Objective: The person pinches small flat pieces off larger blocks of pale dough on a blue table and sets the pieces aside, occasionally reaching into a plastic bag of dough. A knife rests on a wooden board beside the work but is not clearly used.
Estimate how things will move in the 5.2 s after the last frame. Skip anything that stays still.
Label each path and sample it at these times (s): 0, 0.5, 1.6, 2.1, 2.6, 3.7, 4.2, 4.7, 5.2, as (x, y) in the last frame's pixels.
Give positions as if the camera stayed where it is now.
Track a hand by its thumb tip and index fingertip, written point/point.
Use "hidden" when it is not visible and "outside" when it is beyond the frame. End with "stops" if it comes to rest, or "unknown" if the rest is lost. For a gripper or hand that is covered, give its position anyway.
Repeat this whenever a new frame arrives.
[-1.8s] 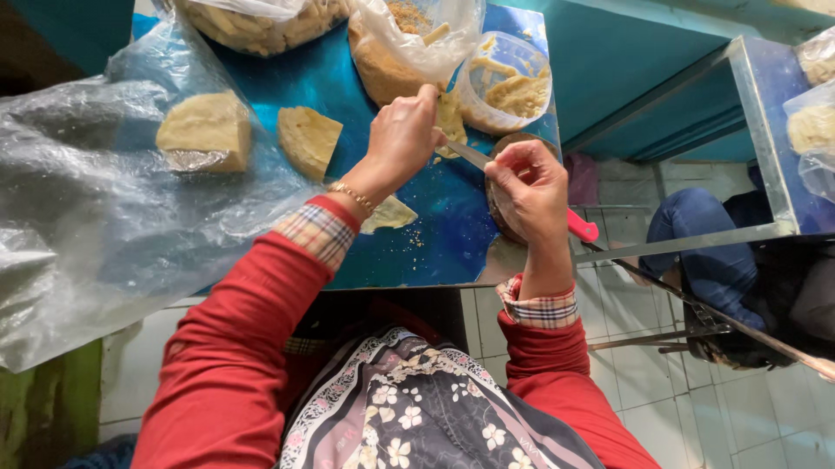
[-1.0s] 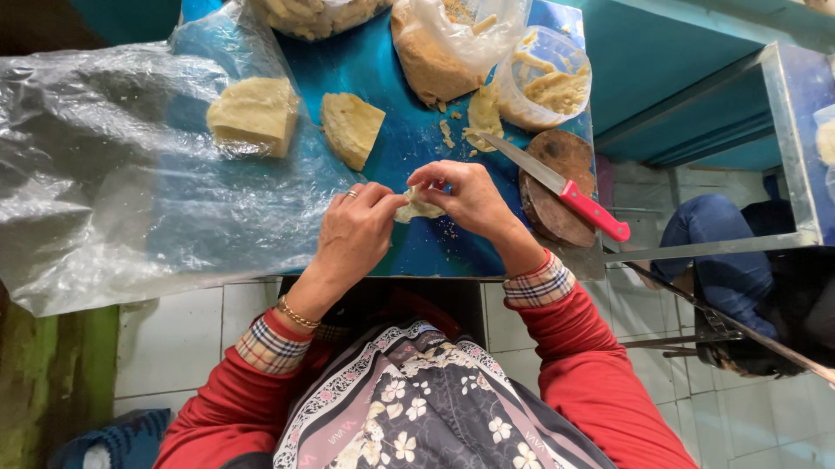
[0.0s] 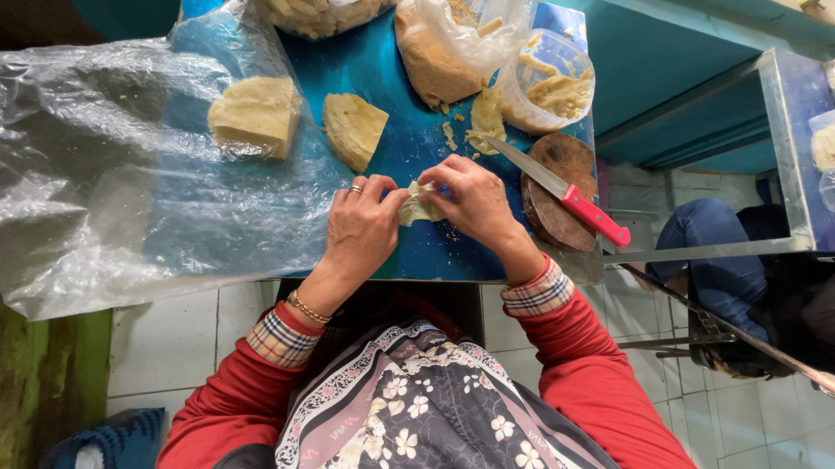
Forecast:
thin pale dough wrapper: (419, 205) (419, 208) (418, 208) (432, 203) (429, 203) (427, 210) (434, 215) (423, 207) (423, 200)
small translucent plastic spoon: (489, 27) (489, 27) (489, 27) (489, 27) (489, 27) (489, 27) (462, 33) (490, 111) (441, 201)
left hand: (392, 210)/(404, 196) (393, 209)/(406, 194) (395, 209)/(406, 198) (405, 215)/(408, 194) (410, 200)/(410, 196) (400, 212)/(407, 198) (406, 221)/(413, 208) (393, 205)/(402, 194) (403, 218)/(414, 205)
right hand: (425, 195)/(425, 183) (429, 190)/(426, 186) (431, 199)/(422, 190) (451, 204)/(428, 189) (546, 125)/(548, 111) (496, 121)/(483, 103) (474, 41)/(470, 42) (528, 107)/(515, 112) (469, 204)/(459, 191)

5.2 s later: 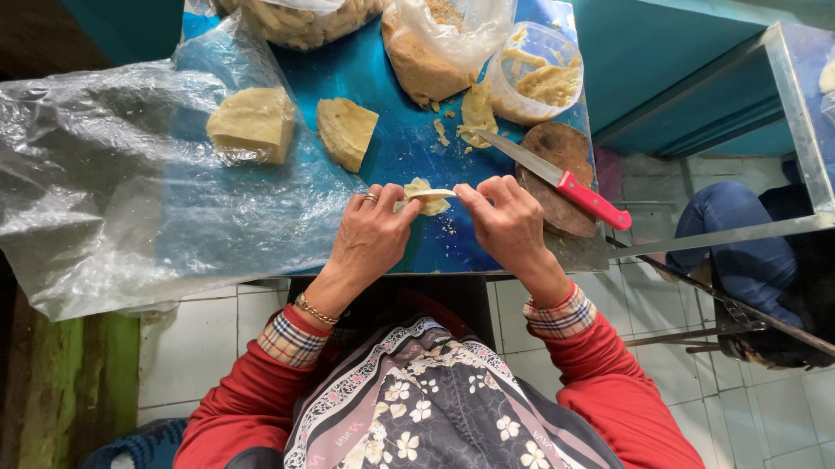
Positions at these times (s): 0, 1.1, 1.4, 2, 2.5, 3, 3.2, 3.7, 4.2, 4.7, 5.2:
left hand: (405, 217)/(415, 204) (406, 218)/(399, 213) (403, 211)/(398, 206) (412, 224)/(416, 212) (414, 214)/(412, 208) (412, 191)/(408, 193) (415, 215)/(410, 210) (417, 197)/(411, 193) (421, 205)/(416, 205) (422, 204)/(417, 199) (418, 207)/(420, 197)
right hand: (470, 199)/(458, 187) (465, 123)/(467, 127) (440, 207)/(449, 199) (425, 228)/(423, 205) (422, 209)/(427, 204) (423, 208)/(421, 199) (427, 203)/(426, 198) (432, 215)/(429, 207) (429, 204)/(435, 196) stops

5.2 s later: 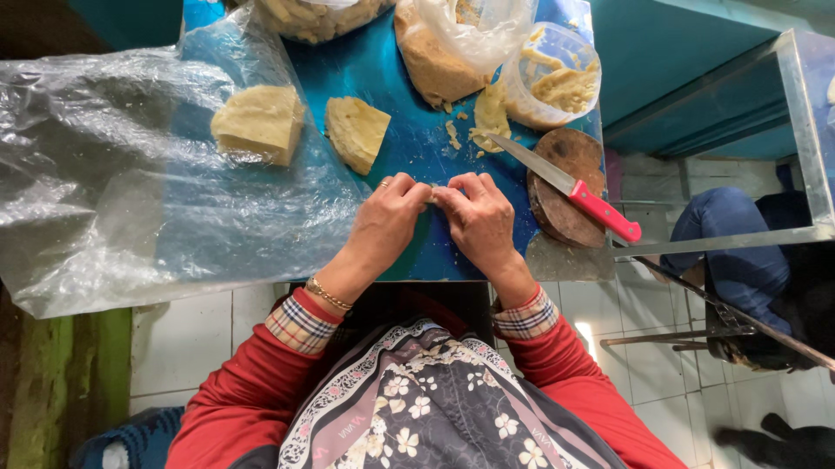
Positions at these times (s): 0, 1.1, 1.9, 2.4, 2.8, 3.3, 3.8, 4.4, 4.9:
thin pale dough wrapper: hidden hidden (379, 107) (439, 162) (445, 177) (438, 206) stops
left hand: (422, 205)/(425, 196) (426, 181)/(420, 183) (385, 163)/(374, 128) (419, 172)/(411, 134) (425, 181)/(428, 181) (413, 220)/(419, 207) (421, 213)/(419, 212) (419, 206)/(425, 201) (415, 213)/(423, 207)
right hand: (438, 200)/(437, 191) outside (398, 95)/(397, 91) (461, 147)/(449, 142) (472, 182)/(466, 176) (498, 204)/(482, 194) (540, 119)/(544, 102) (540, 112)/(545, 103) (472, 205)/(440, 185)

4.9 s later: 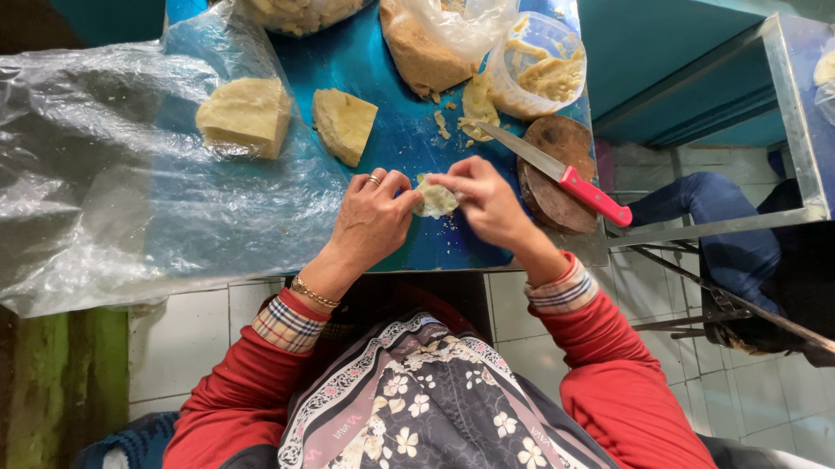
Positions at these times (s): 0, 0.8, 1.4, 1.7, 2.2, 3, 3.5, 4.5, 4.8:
small translucent plastic spoon: hidden hidden hidden hidden hidden (450, 20) (444, 16) (446, 185) (440, 188)
left hand: (408, 207)/(415, 201) (410, 213)/(418, 206) (416, 222)/(421, 214) (416, 223)/(419, 217) (419, 219)/(421, 214) (416, 225)/(419, 212) (414, 218)/(415, 211) (408, 210)/(429, 189) (407, 218)/(428, 195)
right hand: (465, 198)/(432, 179) (492, 22)/(490, 9) outside (452, 10)/outside outside (459, 20)/(451, 18) (457, 24)/(450, 23) (460, 182)/(455, 176) (457, 188)/(451, 181)

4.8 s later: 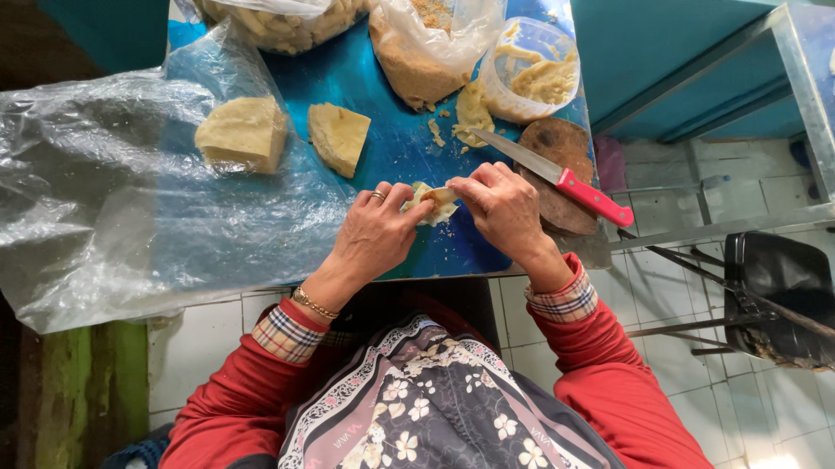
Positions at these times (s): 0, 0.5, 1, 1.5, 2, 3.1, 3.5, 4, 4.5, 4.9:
small translucent plastic spoon: (441, 194) (483, 97) hidden hidden hidden hidden hidden hidden hidden hidden
left hand: (409, 225)/(428, 202) (404, 217)/(410, 206) (417, 215)/(406, 207) (415, 214)/(405, 205) (411, 216)/(401, 213) (424, 207)/(419, 208) (425, 203)/(417, 206) (425, 202)/(417, 203) (426, 207)/(423, 204) (423, 192)/(418, 196)
right hand: (457, 194)/(452, 187) (510, 97)/(505, 91) (479, 34)/(477, 16) (450, 212)/(456, 204) (448, 221)/(452, 195) (431, 213)/(441, 209) (435, 226)/(435, 213) (435, 212)/(442, 205) (437, 204)/(436, 199) (438, 200)/(439, 193)

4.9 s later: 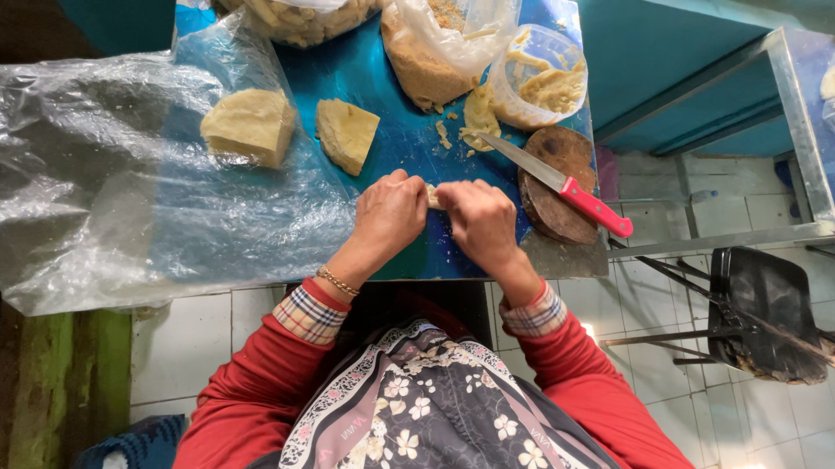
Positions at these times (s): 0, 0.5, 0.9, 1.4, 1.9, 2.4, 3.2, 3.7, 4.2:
thin pale dough wrapper: (432, 197) (435, 194) (432, 192) (434, 163) hidden hidden hidden hidden hidden
thin pale dough wrapper: hidden hidden hidden hidden hidden (377, 119) (409, 194) (431, 215) (434, 217)
left hand: (424, 194)/(419, 198) (421, 200)/(420, 203) (421, 199)/(422, 195) (393, 189)/(404, 171) (368, 193)/(377, 174) (371, 189)/(374, 149) (363, 180)/(368, 146) (400, 231)/(403, 219) (411, 239)/(406, 228)
right hand: (439, 203)/(439, 195) (438, 197)/(444, 189) (440, 196)/(435, 190) (444, 172)/(435, 160) outside (384, 117)/(380, 114) (443, 189)/(422, 186) (473, 20)/(475, 20) (453, 39)/(446, 36)

